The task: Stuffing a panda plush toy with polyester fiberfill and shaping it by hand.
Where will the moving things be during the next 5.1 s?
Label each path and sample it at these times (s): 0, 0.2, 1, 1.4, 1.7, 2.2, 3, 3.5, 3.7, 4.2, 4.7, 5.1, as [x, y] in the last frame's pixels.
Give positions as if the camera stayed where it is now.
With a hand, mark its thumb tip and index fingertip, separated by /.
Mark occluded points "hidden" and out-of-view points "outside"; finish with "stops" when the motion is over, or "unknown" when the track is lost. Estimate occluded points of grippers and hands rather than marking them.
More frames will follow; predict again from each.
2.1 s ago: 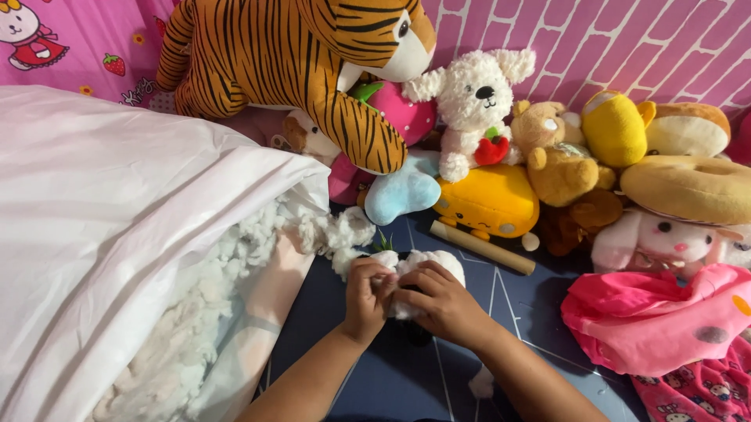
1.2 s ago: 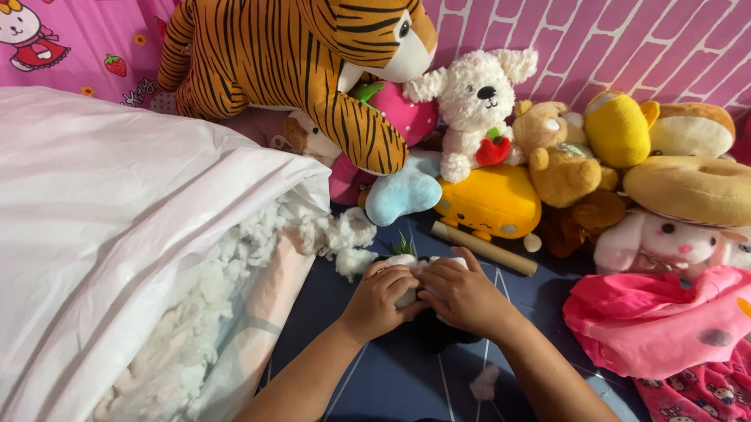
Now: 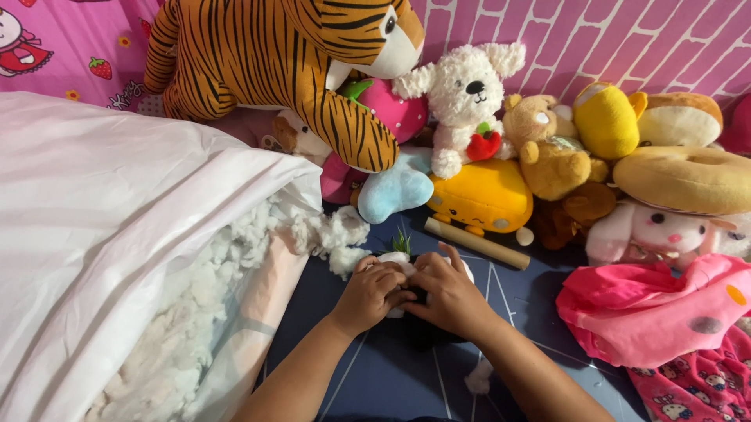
black and white panda plush: [414, 293] [415, 294] [414, 294] [411, 292] [411, 291] [411, 292] [412, 292] [412, 291] [415, 290] [426, 278] stops
left hand: [416, 293]/[406, 286] [417, 297]/[404, 292] [421, 307]/[397, 297] [415, 294]/[392, 292] [416, 301]/[395, 285] [417, 305]/[397, 286] [415, 301]/[392, 291] [412, 292]/[396, 282] [368, 249]/[355, 240] [351, 266]/[350, 245] [337, 237]/[321, 210] [337, 242]/[323, 234]
right hand: [400, 308]/[416, 286] [403, 322]/[418, 298] [401, 327]/[418, 305] [393, 316]/[408, 290] [396, 321]/[409, 296] [394, 325]/[409, 294] [393, 320]/[411, 302] [391, 319]/[413, 298] [394, 311]/[415, 290] [404, 292]/[426, 278] stops

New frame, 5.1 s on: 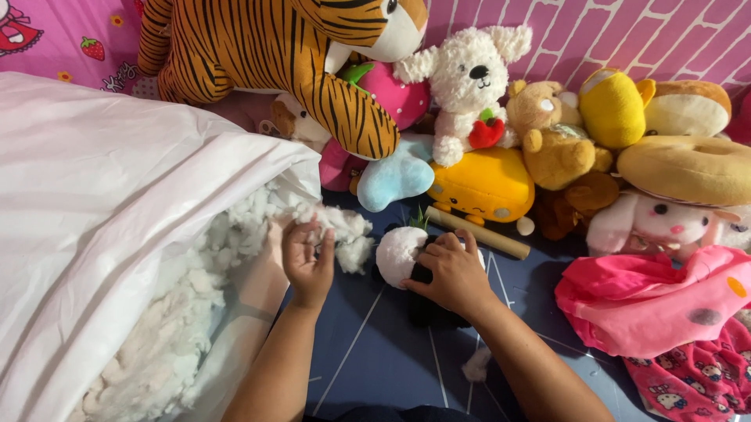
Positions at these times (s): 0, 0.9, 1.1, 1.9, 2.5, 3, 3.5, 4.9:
black and white panda plush: [426, 268] [413, 274] [414, 274] [414, 276] [413, 273] [417, 273] [418, 273] [422, 286]
handful of white fiberfill: hidden hidden hidden hidden hidden hidden [252, 219] [412, 248]
left hand: [336, 231]/[322, 223] [412, 274]/[404, 270] [409, 275]/[407, 269] [412, 278]/[400, 270] [409, 271]/[396, 267] [291, 223]/[259, 201] [257, 227]/[242, 216] [414, 286]/[408, 262]
right hand: [403, 284]/[424, 268] [399, 279]/[406, 262] [398, 283]/[412, 276] [397, 300]/[414, 280] [394, 293]/[412, 274] [386, 286]/[412, 276] [387, 286]/[411, 273] [413, 276]/[433, 273]

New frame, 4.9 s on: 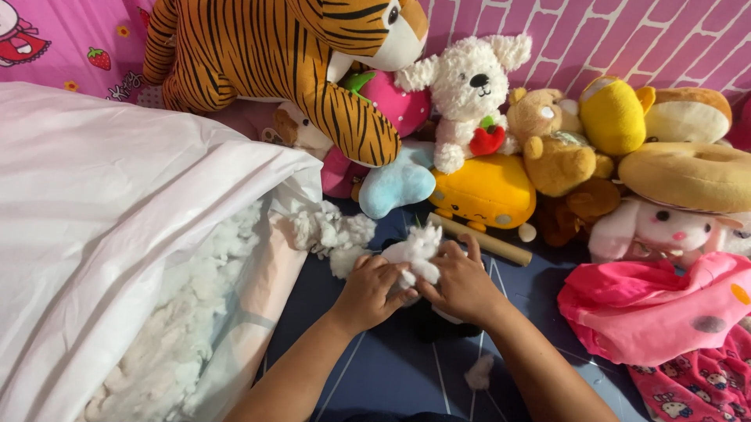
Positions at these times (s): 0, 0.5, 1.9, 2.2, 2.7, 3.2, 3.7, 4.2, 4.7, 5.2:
handful of white fiberfill: [414, 254] [408, 253] [416, 241] [420, 247] [424, 243] [420, 246] [420, 243] [409, 254] [398, 264] [410, 248]
left hand: [416, 293]/[410, 268] [408, 268]/[393, 272] [413, 274]/[399, 285] [418, 284]/[394, 278] [427, 307]/[405, 282] [428, 318]/[410, 295] [426, 299]/[398, 297] [405, 283]/[395, 239] [394, 272]/[387, 234] [404, 292]/[399, 243]
right hand: [415, 283]/[435, 279] [407, 286]/[419, 281] [413, 291]/[429, 285] [411, 315]/[430, 292] [411, 297]/[421, 276] [412, 288]/[430, 295] [415, 264]/[415, 261] [422, 289]/[411, 269] [412, 282]/[392, 264] [413, 277]/[417, 262]

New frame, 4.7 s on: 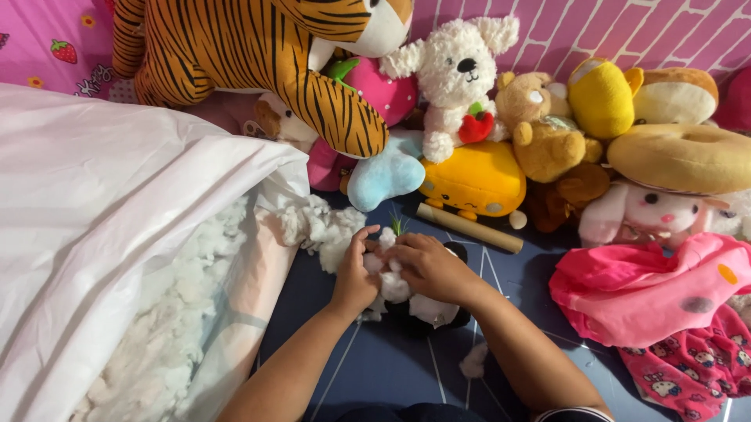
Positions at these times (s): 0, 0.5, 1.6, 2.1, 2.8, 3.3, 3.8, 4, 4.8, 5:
black and white panda plush: [413, 288] [412, 286] [414, 284] [414, 284] [417, 268] [417, 271] [413, 237] [390, 238] [426, 261] [418, 252]
handful of white fiberfill: [390, 263] [404, 247] [474, 233] [531, 270] stops
left hand: [387, 265]/[378, 228] [398, 286]/[391, 236] [411, 310]/[395, 273] [393, 323]/[380, 228] [391, 277]/[368, 223] [391, 290]/[369, 234] [383, 277]/[363, 216] [393, 282]/[376, 234] [432, 285]/[408, 239] [419, 269]/[399, 233]
right hand: [405, 275]/[385, 258] [407, 270]/[409, 254] [477, 252]/[495, 230] [499, 226]/[497, 214] [475, 245]/[475, 221] [414, 287]/[421, 246] [420, 263]/[430, 212] [397, 270]/[411, 221] [424, 278]/[452, 246] [437, 271]/[450, 236]

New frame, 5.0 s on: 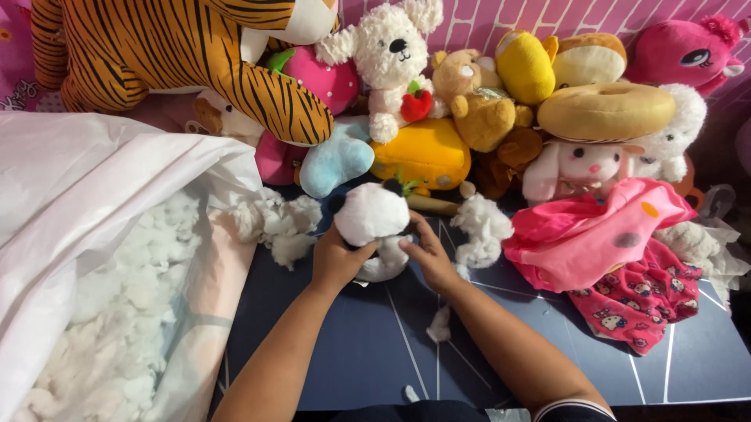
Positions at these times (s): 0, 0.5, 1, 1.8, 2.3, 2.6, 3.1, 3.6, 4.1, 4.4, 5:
black and white panda plush: [374, 230] [381, 243] [357, 232] [363, 238] [365, 240] [375, 242] stops
left hand: [375, 245]/[354, 214] [396, 273]/[358, 211] [362, 244]/[329, 213] [356, 245]/[338, 221] [369, 246]/[343, 223] [380, 254]/[352, 228] [375, 254]/[352, 226] [372, 252]/[350, 224] [393, 250]/[355, 221] [376, 246]/[345, 217] [379, 246]/[345, 219]
right hand: [394, 245]/[403, 211] [391, 267]/[405, 216] [382, 276]/[386, 258] [380, 282]/[381, 264] [391, 246]/[390, 239] [401, 237]/[403, 226] [400, 241]/[392, 223] [385, 246]/[383, 242] [397, 241]/[403, 238] [400, 239]/[396, 232] [403, 235]/[391, 218]

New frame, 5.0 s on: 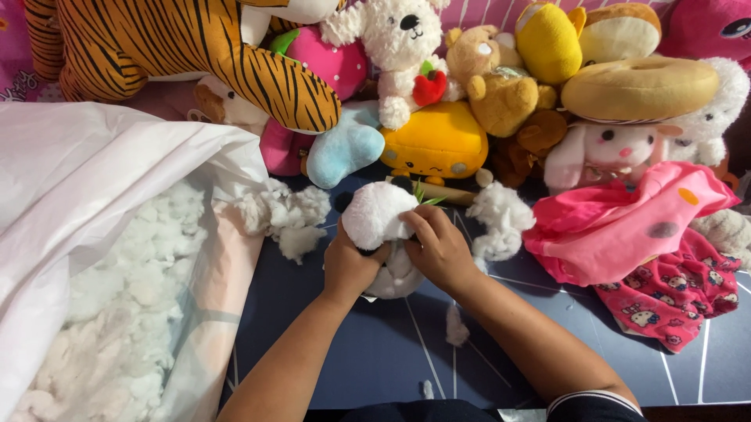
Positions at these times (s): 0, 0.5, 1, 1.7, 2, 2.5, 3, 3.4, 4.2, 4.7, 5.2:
black and white panda plush: [384, 236] [382, 236] [384, 237] [382, 234] [378, 233] [372, 230] [376, 233] [369, 228] [389, 231] [385, 226] [390, 224]
left hand: [389, 240]/[353, 211] [389, 238]/[355, 212] [388, 238]/[356, 211] [386, 236]/[353, 210] [382, 235]/[349, 209] [373, 235]/[335, 203] [368, 242]/[333, 206] [359, 239]/[328, 200] [391, 257]/[354, 195] [381, 245]/[342, 195] [378, 243]/[344, 197]
right hand: [415, 228]/[401, 210] [410, 229]/[398, 211] [420, 226]/[410, 226] [404, 229]/[401, 230] [406, 227]/[412, 229] [389, 262]/[392, 260] [381, 271]/[381, 268] [389, 269]/[402, 247] [407, 253]/[418, 202] [391, 252]/[416, 195] [398, 248]/[413, 193]

